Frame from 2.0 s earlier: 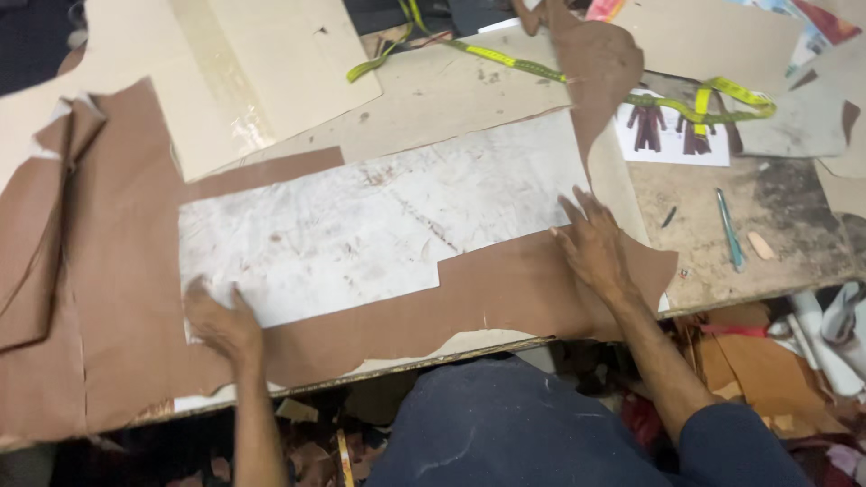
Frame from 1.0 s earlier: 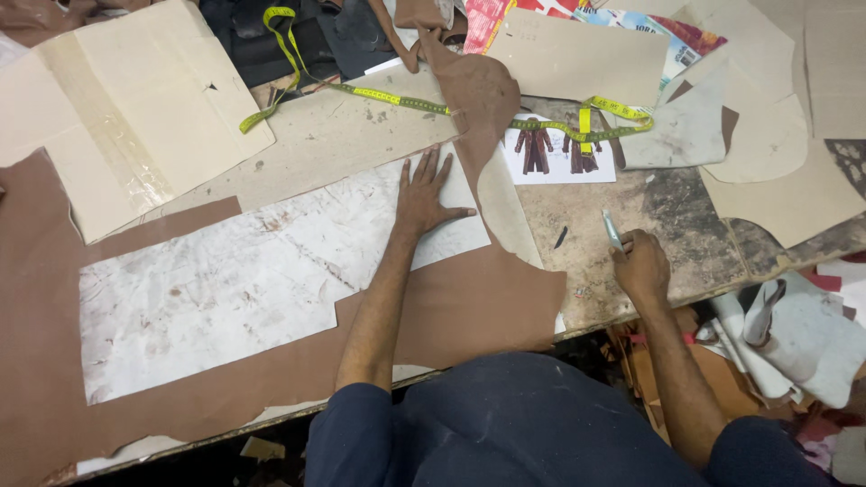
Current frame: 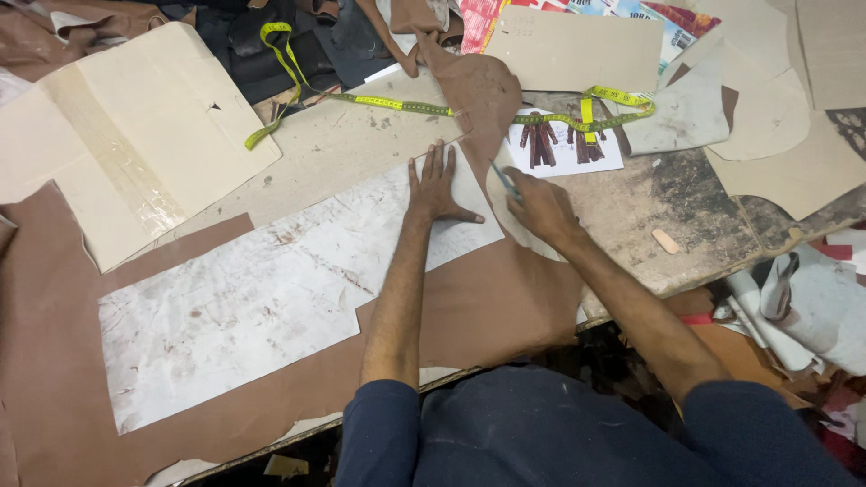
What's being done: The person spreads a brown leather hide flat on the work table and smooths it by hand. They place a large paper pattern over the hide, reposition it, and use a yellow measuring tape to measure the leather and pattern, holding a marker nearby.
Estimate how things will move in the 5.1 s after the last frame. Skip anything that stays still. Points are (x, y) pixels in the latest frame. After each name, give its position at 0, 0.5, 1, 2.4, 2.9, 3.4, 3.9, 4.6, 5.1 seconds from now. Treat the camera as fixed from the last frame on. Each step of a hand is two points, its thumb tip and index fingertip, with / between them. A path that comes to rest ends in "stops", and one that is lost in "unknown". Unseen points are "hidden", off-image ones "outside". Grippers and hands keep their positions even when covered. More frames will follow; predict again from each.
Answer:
teal utility knife: (506, 181) (458, 152) (508, 243) (395, 199) (49, 303) (92, 288) (221, 235) (199, 250) (41, 336)
long white stained pattern piece: (298, 284) (296, 282) (298, 283) (303, 274) (284, 281) (295, 276) (312, 271) (305, 278) (305, 278)
left hand: (483, 226)/(449, 143) (484, 228)/(455, 141) (484, 229)/(455, 145) (228, 274)/(179, 264) (192, 295)/(115, 300) (192, 300)/(127, 297) (201, 297)/(121, 297) (156, 286)/(127, 285) (162, 248)/(158, 250)
right hand: (510, 196)/(505, 169) (465, 162)/(457, 138) (528, 266)/(515, 245) (428, 193)/(419, 184) (133, 278)/(118, 278) (132, 291)/(119, 283) (253, 231)/(233, 229) (279, 236)/(263, 229) (127, 320)/(123, 303)

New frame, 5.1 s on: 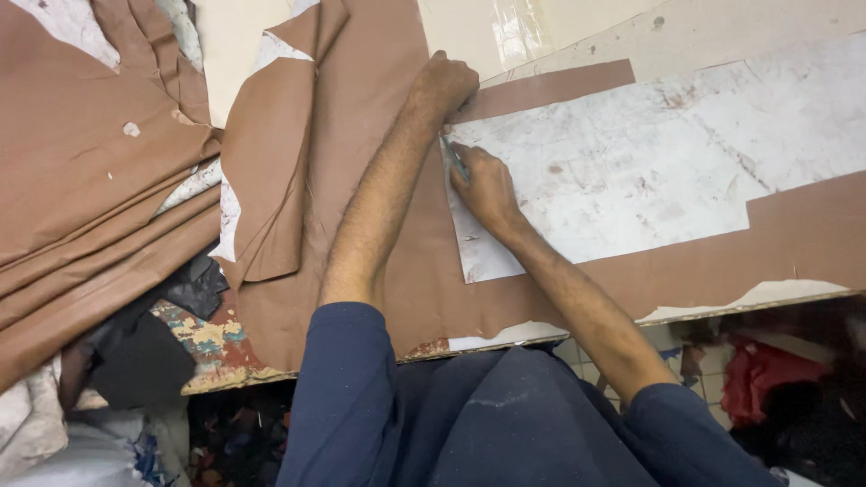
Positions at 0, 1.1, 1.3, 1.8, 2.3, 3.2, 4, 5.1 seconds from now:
teal utility knife: (456, 160) (488, 318) (487, 293) (565, 267) (758, 229) (781, 223) (755, 243) (824, 184)
long white stained pattern piece: (683, 156) (683, 156) (688, 176) (691, 172) (692, 168) (679, 159) (651, 159) (681, 146)
left hand: (464, 92)/(461, 94) (473, 100)/(475, 100) (477, 150)/(482, 140) (475, 270)/(492, 233) (469, 267)/(488, 230) (570, 215)/(577, 190) (725, 224)/(745, 184) (728, 227)/(732, 184)
right hand: (455, 168)/(454, 147) (488, 324)/(487, 306) (512, 308)/(493, 292) (516, 288)/(503, 278) (697, 246)/(678, 231) (783, 247)/(783, 225) (754, 261)/(754, 242) (756, 209)/(742, 196)

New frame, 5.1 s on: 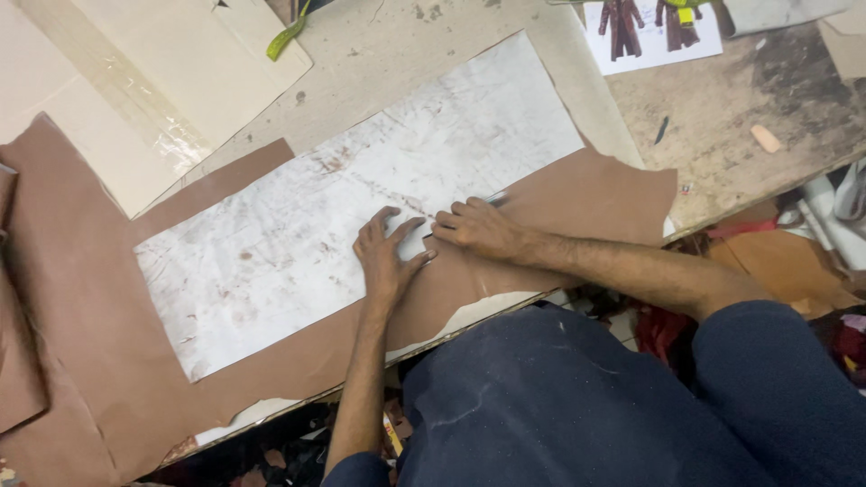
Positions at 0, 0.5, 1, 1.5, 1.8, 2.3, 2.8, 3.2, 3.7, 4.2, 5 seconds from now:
teal utility knife: (492, 203) (632, 128) (651, 75) stops
long white stained pattern piece: (365, 200) (364, 206) (363, 203) (374, 192) (397, 124) (329, 199) (308, 228) (465, 226) outside (792, 460) (856, 224)
large brown leather hide: (74, 318) (74, 318) (74, 318) (74, 318) (74, 318) (74, 318) (74, 318) (74, 318) (74, 318) (74, 318) (425, 231)
left hand: (433, 259)/(420, 223) (432, 260)/(417, 223) (271, 221)/(237, 186) (250, 256)/(217, 213) (192, 235)/(170, 221) (213, 221)/(195, 203) (159, 233)/(164, 210) (173, 232)/(166, 216) unknown
right hand: (456, 236)/(439, 228) (621, 144)/(597, 137) (571, 99)/(585, 82) (540, 83)/(545, 73) outside (318, 150)/(302, 119) (348, 169)/(349, 149) (565, 168)/(521, 130) outside outside (766, 252)/(760, 243)

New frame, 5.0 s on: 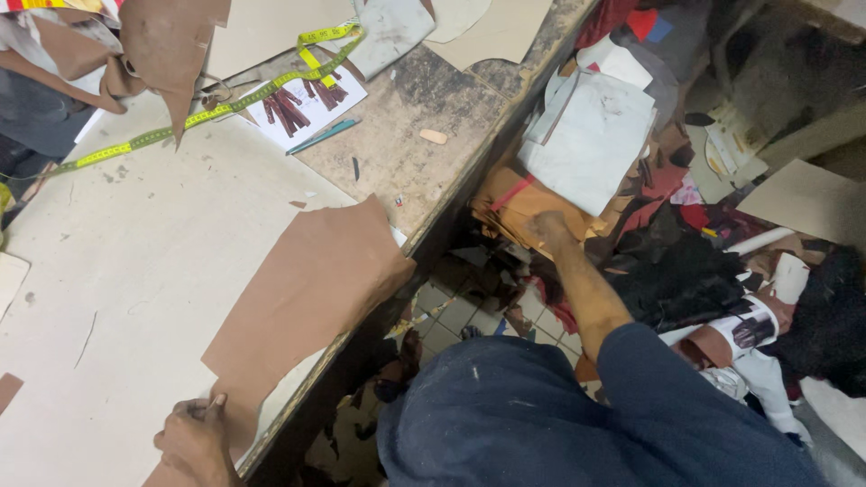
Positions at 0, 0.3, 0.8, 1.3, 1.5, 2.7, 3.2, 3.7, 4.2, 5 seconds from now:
teal utility knife: (322, 137) (322, 137) (322, 137) (322, 137) (318, 137) (274, 364) (254, 226) (180, 183) (90, 230) (138, 261)
large brown leather hide: (277, 331) (280, 333) outside outside outside outside outside outside outside outside
broad tapered brown leather offcut: hidden hidden hidden hidden hidden (272, 247) (271, 257) (272, 238) outside outside
left hand: (222, 397)/(210, 410) (224, 397)/(209, 406) (220, 406)/(203, 416) (147, 432)/(146, 434) (142, 420)/(138, 422) (152, 370)/(160, 376) outside outside (129, 429)/(146, 424) outside
right hand: (522, 205)/(519, 200) (475, 243)/(470, 237) (339, 226)/(324, 197) (294, 157)/(288, 150) (332, 128)/(323, 126) (309, 375)/(274, 353) (268, 230)/(257, 212) (200, 195)/(212, 185) (118, 227)/(119, 213) (224, 393)/(213, 370)

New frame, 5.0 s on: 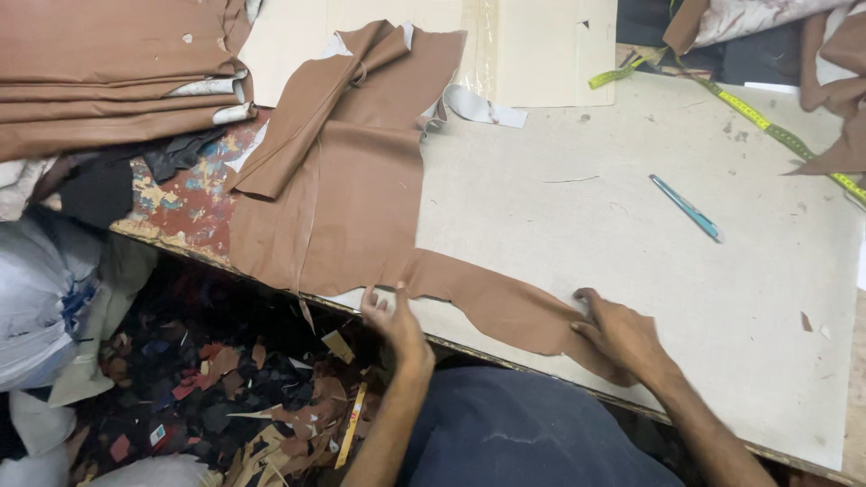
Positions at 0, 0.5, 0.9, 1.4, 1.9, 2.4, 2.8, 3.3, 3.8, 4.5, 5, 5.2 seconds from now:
teal utility knife: (686, 208) (686, 208) (686, 208) (686, 208) (686, 208) hidden hidden hidden hidden (780, 302) (783, 325) (783, 325)
large brown leather hide: (345, 176) (387, 247) (414, 446) outside (582, 107) (562, 187) (558, 207) (564, 200) (541, 194) (517, 185) (520, 203) (550, 211)
left hand: (409, 286)/(387, 284) (388, 353)/(385, 345) outside outside (242, 71)/(247, 27) (395, 209)/(390, 200) (381, 315)/(387, 282) (368, 290)/(354, 275) (346, 330)/(345, 331) (351, 302)/(314, 283) (626, 356)/(645, 297) (661, 416)/(689, 360)
right hand: (573, 324)/(577, 298) (510, 301)/(468, 306) (574, 287)/(529, 279) (732, 434)/(696, 400) outside (682, 348)/(678, 340) (705, 459)/(725, 460) (728, 248)/(755, 244) (694, 212)/(693, 209) (740, 322)/(776, 309) (553, 435)/(551, 392) (560, 456)/(551, 434)

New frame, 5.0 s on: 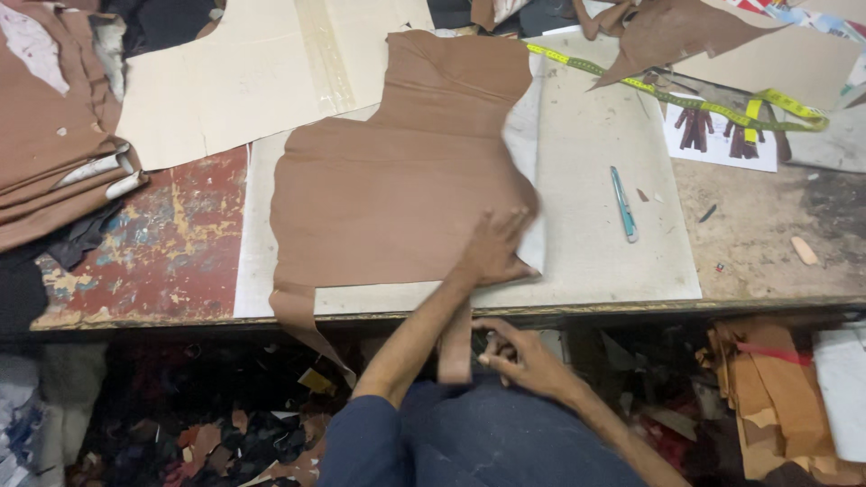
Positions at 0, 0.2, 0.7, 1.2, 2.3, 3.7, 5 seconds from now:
large brown leather hide: (406, 183) (429, 180) (433, 188) (446, 204) (434, 185) (470, 152) (478, 161)
left hand: (531, 276)/(530, 224) (569, 312)/(579, 261) (388, 253)/(350, 232) (485, 164)/(466, 124) (504, 125)/(447, 95) (496, 113)/(445, 96) (420, 11)/(415, 16)
right hand: (486, 358)/(477, 325) (498, 373)/(490, 361) (513, 300)/(505, 287) (520, 75)/(535, 59) (486, 78)/(494, 53) outside (497, 28)/outside

